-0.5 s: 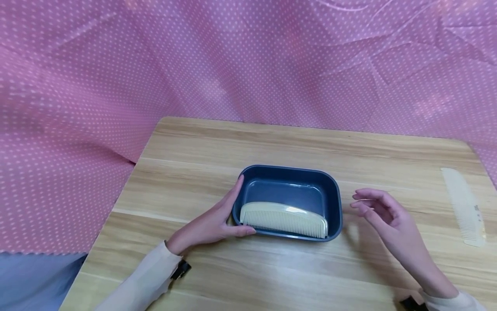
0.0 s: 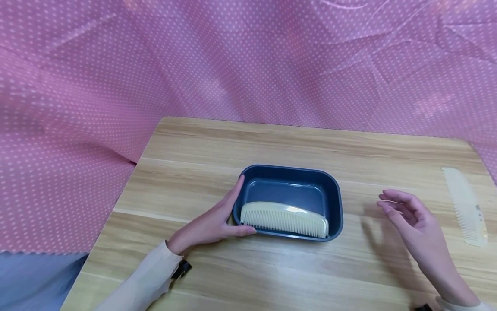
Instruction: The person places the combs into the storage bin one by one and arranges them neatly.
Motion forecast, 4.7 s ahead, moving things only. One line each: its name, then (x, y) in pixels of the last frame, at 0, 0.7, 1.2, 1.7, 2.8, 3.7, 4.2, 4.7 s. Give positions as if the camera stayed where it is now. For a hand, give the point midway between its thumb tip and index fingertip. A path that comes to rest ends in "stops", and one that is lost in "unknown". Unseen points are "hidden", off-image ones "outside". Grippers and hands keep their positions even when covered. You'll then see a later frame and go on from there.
translucent cream comb with printed marking: (464, 206) (464, 206) (464, 206) (464, 206) (459, 201) (459, 198) (436, 194) (413, 187)
right hand: (379, 201) (418, 202) (449, 200) (457, 200) (457, 216) (463, 207) (441, 206) (432, 200)

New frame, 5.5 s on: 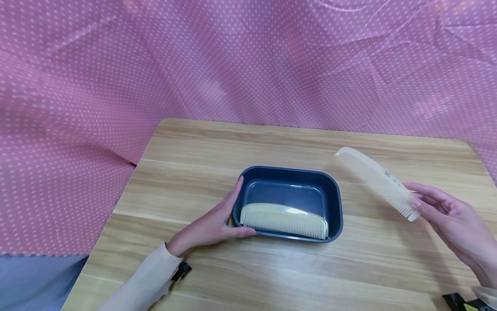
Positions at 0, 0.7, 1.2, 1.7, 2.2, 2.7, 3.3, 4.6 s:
translucent cream comb with printed marking: (378, 181) (346, 185) (319, 193) (306, 199) (293, 206) (283, 217) (284, 217) hidden
right hand: (405, 195) (372, 195) (348, 198) (334, 202) (319, 206) (306, 214) (308, 213) unknown

